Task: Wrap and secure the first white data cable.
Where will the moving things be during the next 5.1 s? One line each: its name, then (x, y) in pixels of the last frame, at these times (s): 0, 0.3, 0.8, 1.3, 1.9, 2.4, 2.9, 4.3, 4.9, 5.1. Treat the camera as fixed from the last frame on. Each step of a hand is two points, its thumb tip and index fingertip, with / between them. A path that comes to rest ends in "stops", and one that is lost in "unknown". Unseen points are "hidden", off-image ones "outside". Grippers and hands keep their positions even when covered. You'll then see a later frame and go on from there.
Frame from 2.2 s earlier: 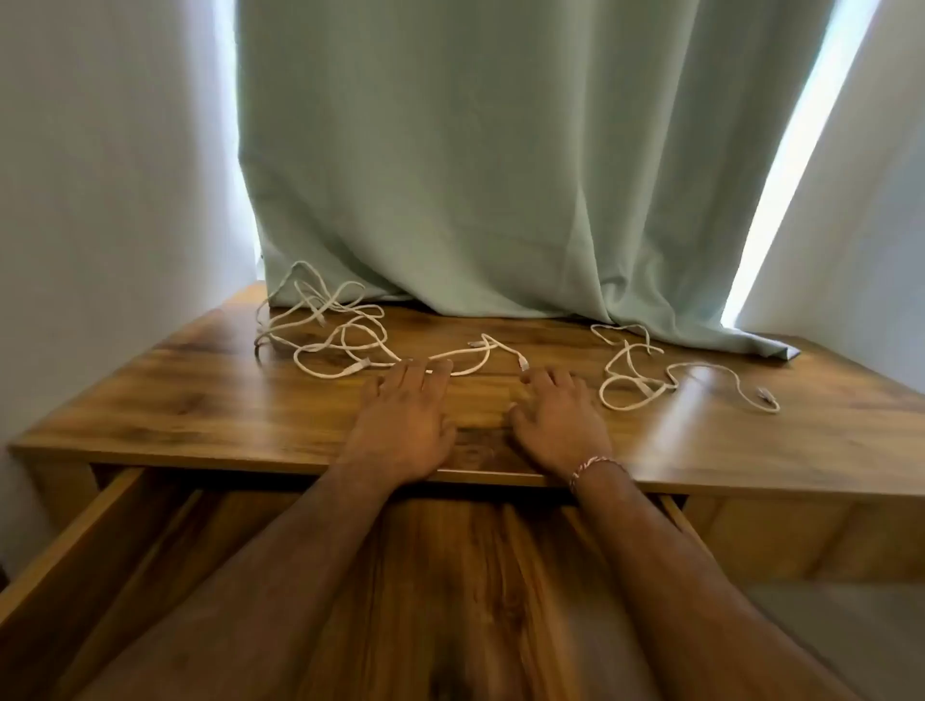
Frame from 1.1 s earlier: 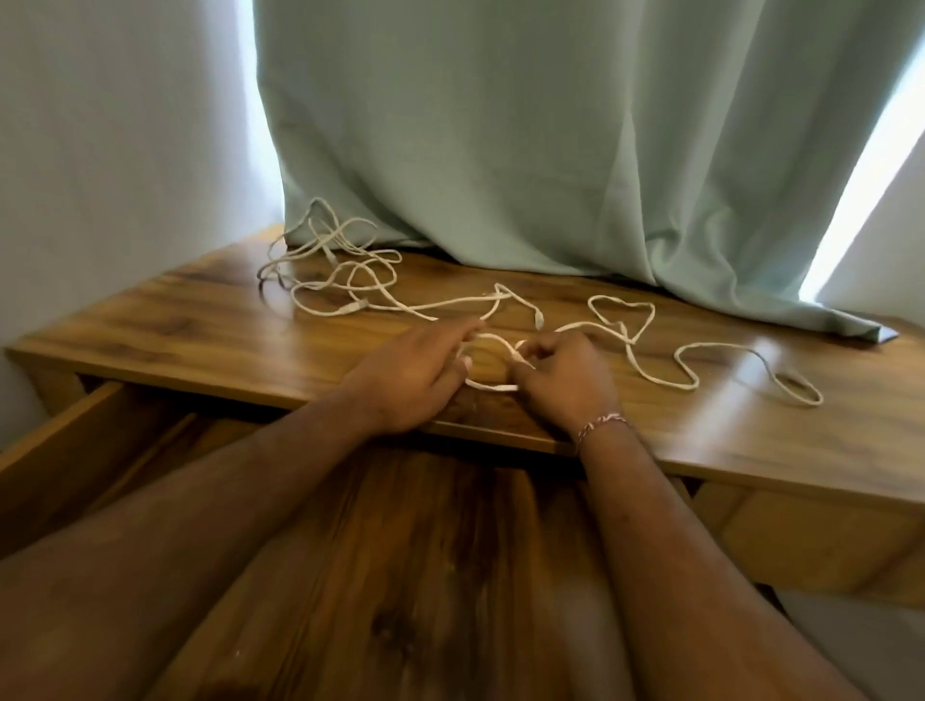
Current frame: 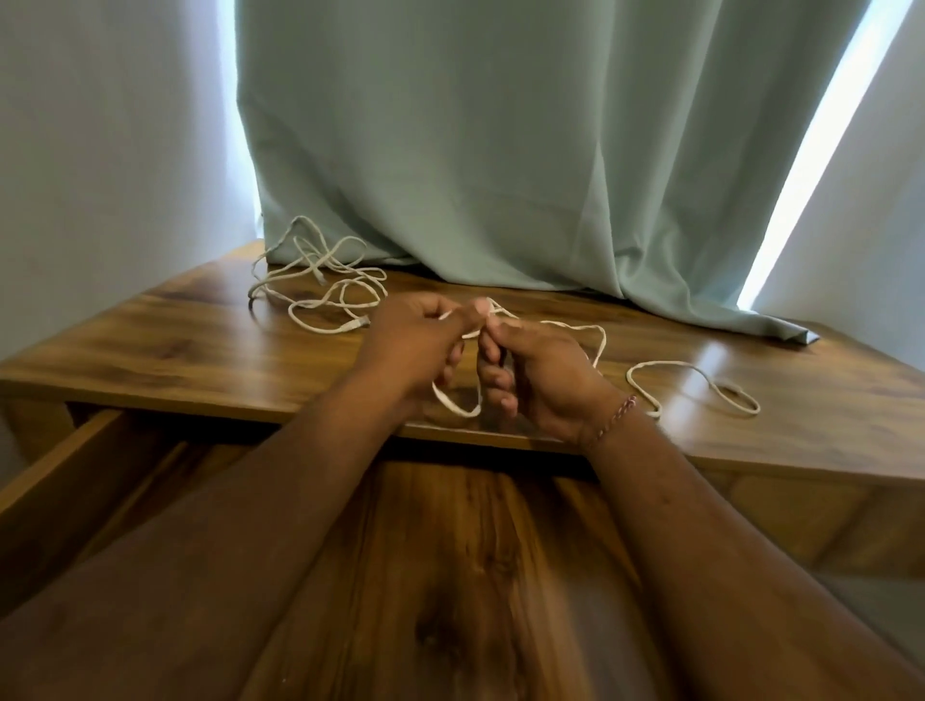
white data cable: (600, 347) (612, 337) (619, 358) (624, 369) (519, 387) (479, 424) (467, 462) (338, 445) (558, 339) (555, 352)
left hand: (480, 300)/(475, 328) (470, 307)/(487, 324) (472, 345)/(503, 360) (481, 330)/(488, 363) (494, 361)/(472, 363) (485, 337)/(464, 340) (480, 319)/(502, 322) (466, 364)/(469, 360) (499, 345)/(499, 335) (522, 374)/(527, 373)
right hand: (485, 320)/(491, 358) (528, 300)/(520, 332) (487, 314)/(470, 352) (525, 279)/(489, 265) (583, 293)/(599, 282) (498, 313)/(493, 370) (487, 325)/(494, 373) (472, 332)/(483, 413) (546, 284)/(532, 306) (585, 290)/(554, 278)

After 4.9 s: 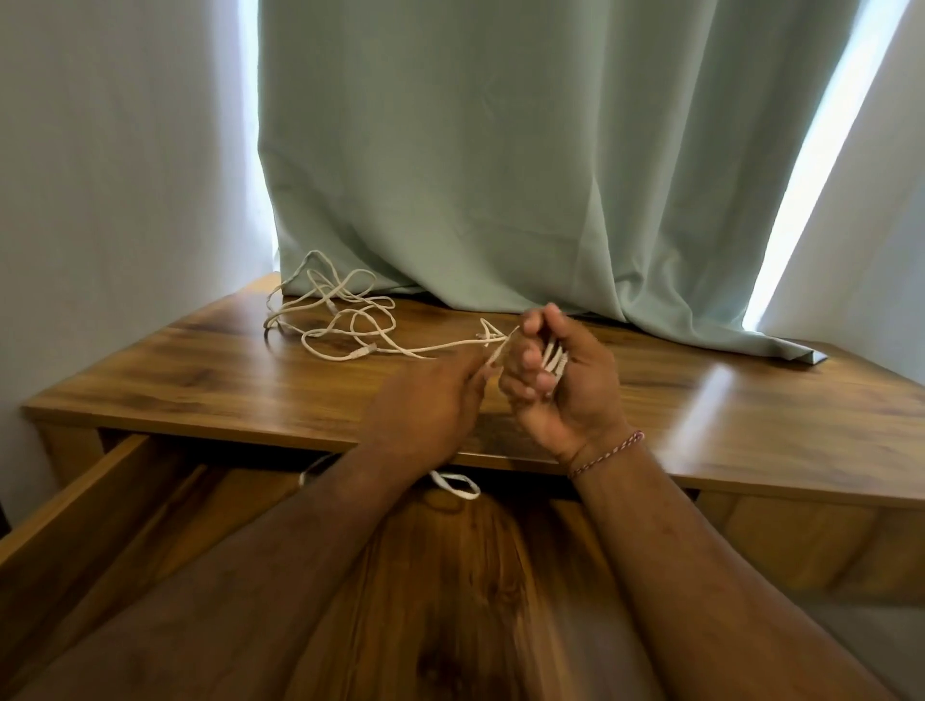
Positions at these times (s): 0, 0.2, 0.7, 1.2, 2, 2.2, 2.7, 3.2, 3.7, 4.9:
white data cable: (551, 361) (550, 374) (587, 333) (500, 394) (504, 364) (516, 333) (540, 355) (592, 342) (514, 355) (549, 325)
left hand: (495, 367)/(496, 358) (518, 395)/(524, 393) (558, 400)/(564, 420) (503, 396)/(495, 385) (496, 353)/(497, 368) (485, 351)/(513, 325) (500, 427)/(527, 387) (504, 415)/(489, 423) (467, 356)/(459, 359) (491, 413)/(508, 416)
right hand: (537, 310)/(523, 331) (576, 315)/(546, 304) (562, 322)/(538, 335) (498, 342)/(500, 416) (495, 365)/(504, 403) (525, 332)/(516, 358) (560, 307)/(543, 299) (566, 341)/(561, 331) (490, 352)/(483, 393) (522, 314)/(498, 337)

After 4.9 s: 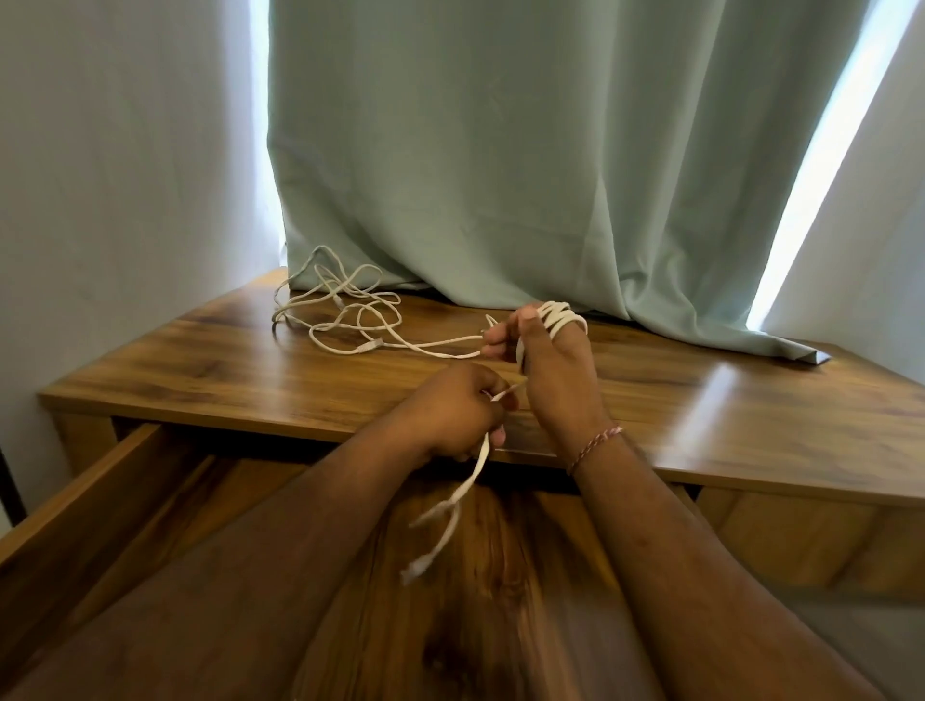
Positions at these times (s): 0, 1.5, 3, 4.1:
white data cable: (555, 321) (538, 390) (426, 323) (428, 329)
left hand: (496, 407)/(513, 410) (525, 364)/(528, 367) (378, 276)/(403, 285) (383, 274)/(404, 284)
right hand: (529, 310)/(505, 332) (521, 372)/(540, 412) (478, 357)/(463, 396) (511, 364)/(499, 353)

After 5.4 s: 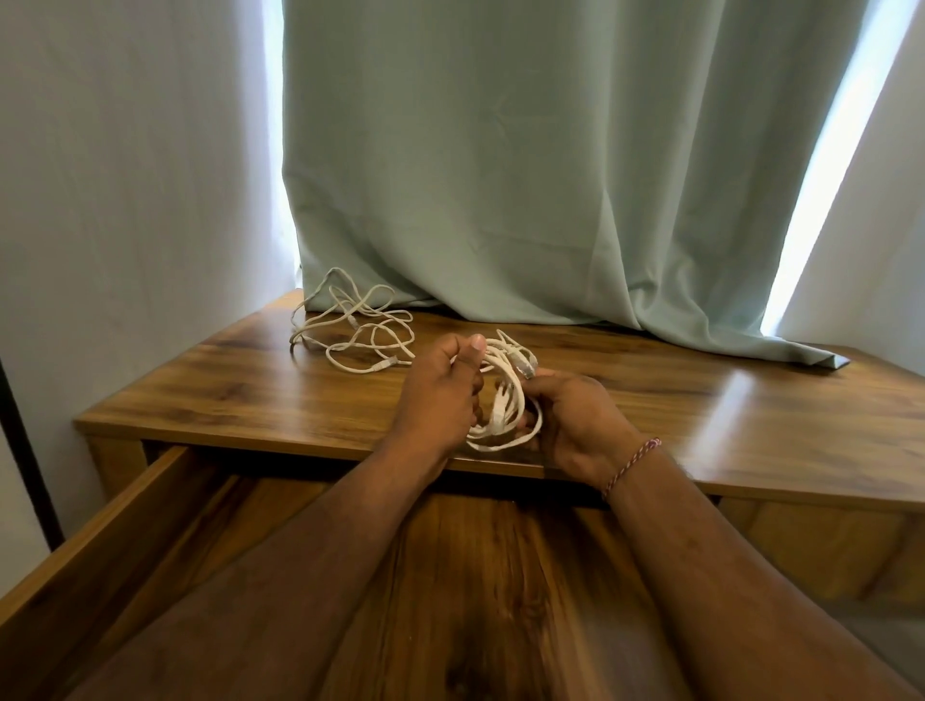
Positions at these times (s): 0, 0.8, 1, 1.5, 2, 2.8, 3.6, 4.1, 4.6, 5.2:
white data cable: (500, 396) (476, 364) (470, 360) (441, 369) (387, 362) (512, 433) (490, 436) (487, 405) (485, 412) (498, 364)
left hand: (478, 336)/(495, 360) (456, 315)/(458, 333) (445, 313)/(450, 330) (432, 323)/(425, 335) (365, 315)/(361, 323) (518, 376)/(519, 397) (498, 383)/(498, 408) (486, 347)/(490, 340) (478, 359)/(488, 366) (474, 323)/(486, 328)
right hand: (517, 384)/(492, 388) (463, 390)/(473, 367) (466, 378)/(494, 355) (463, 362)/(463, 370) (505, 346)/(524, 374) (544, 346)/(555, 355) (507, 400)/(503, 373) (479, 417)/(478, 350) (470, 386)/(484, 386) (504, 349)/(511, 369)

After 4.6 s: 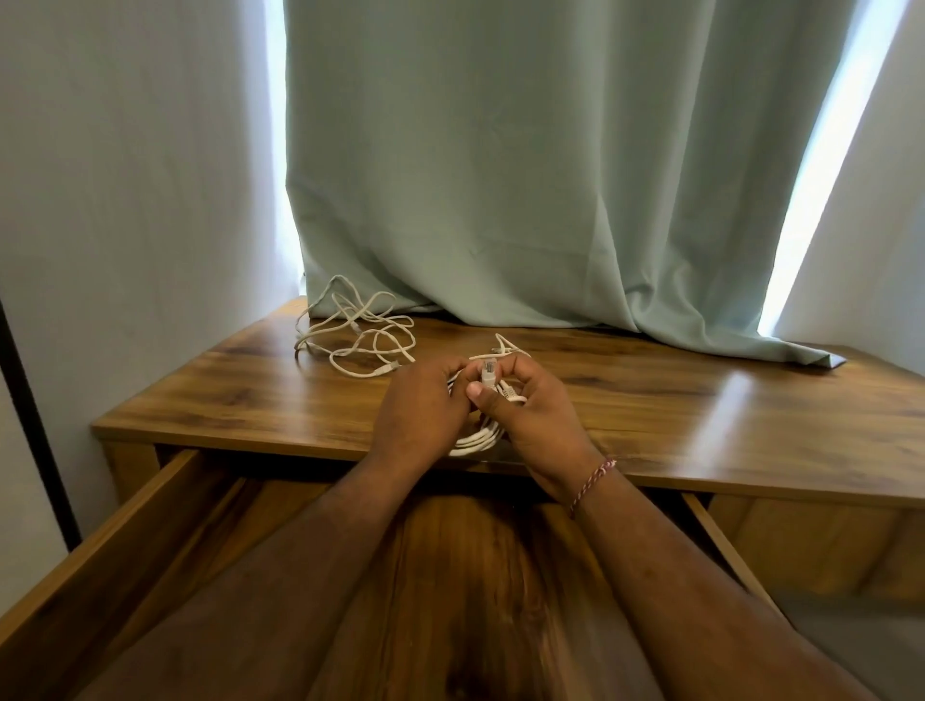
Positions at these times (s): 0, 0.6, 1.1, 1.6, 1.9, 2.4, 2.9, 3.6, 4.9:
white data cable: (483, 413) (494, 368) (492, 396) (493, 395) (524, 421) (505, 424) (487, 416) (489, 437) (499, 425)
left hand: (475, 363)/(485, 369) (471, 329)/(482, 333) (477, 350)/(478, 351) (472, 350)/(481, 368) (507, 375)/(513, 400) (477, 372)/(492, 396) (458, 356)/(476, 380) (488, 368)/(477, 395) (491, 354)/(493, 379)
right hand: (468, 389)/(481, 389) (500, 353)/(507, 372) (503, 361)/(523, 380) (548, 339)/(545, 356) (551, 358)/(538, 371) (516, 381)/(522, 362) (507, 389)/(492, 385) (512, 408)/(483, 397) (513, 393)/(509, 344)

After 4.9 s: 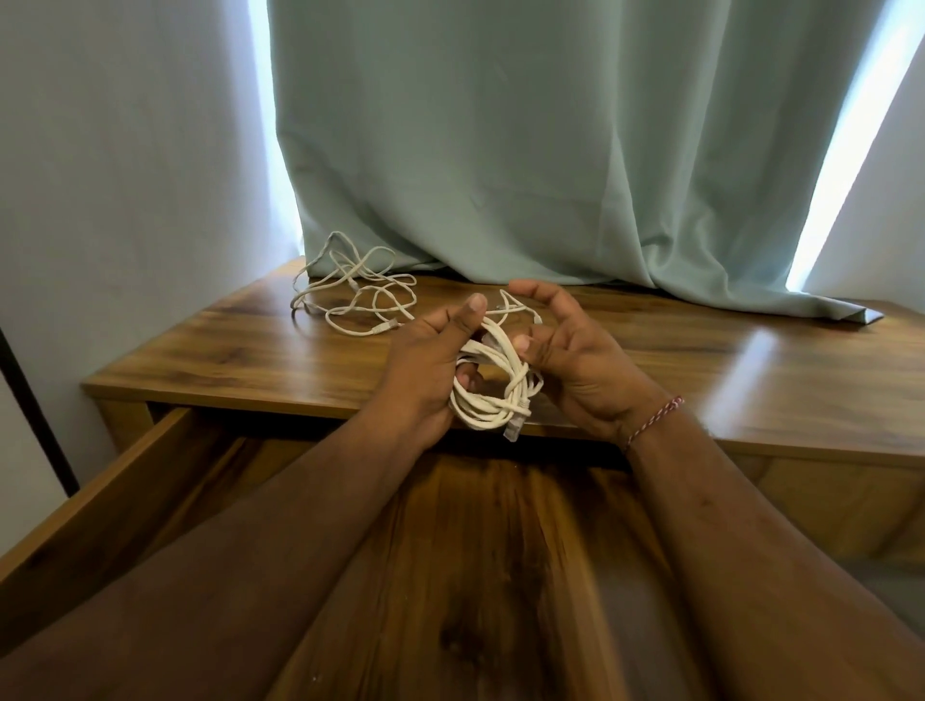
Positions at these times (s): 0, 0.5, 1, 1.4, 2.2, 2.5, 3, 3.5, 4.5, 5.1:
white data cable: (493, 379) (455, 345) (454, 353) (460, 371) (451, 360) (478, 352) (482, 376) (520, 350) (602, 363) (537, 372)
left hand: (484, 302)/(486, 330) (432, 274)/(452, 300) (426, 279)/(440, 304) (440, 287)/(455, 313) (439, 291)/(433, 336) (454, 284)/(448, 316) (482, 326)/(485, 337) (479, 316)/(496, 326) (514, 379)/(514, 345) (541, 354)/(513, 342)
right hand: (508, 345)/(505, 293) (466, 312)/(479, 298) (449, 316)/(457, 304) (465, 336)/(450, 314) (485, 314)/(467, 313) (521, 305)/(508, 296) (500, 324)/(503, 327) (525, 348)/(543, 333) (649, 336)/(640, 319) (537, 369)/(535, 344)

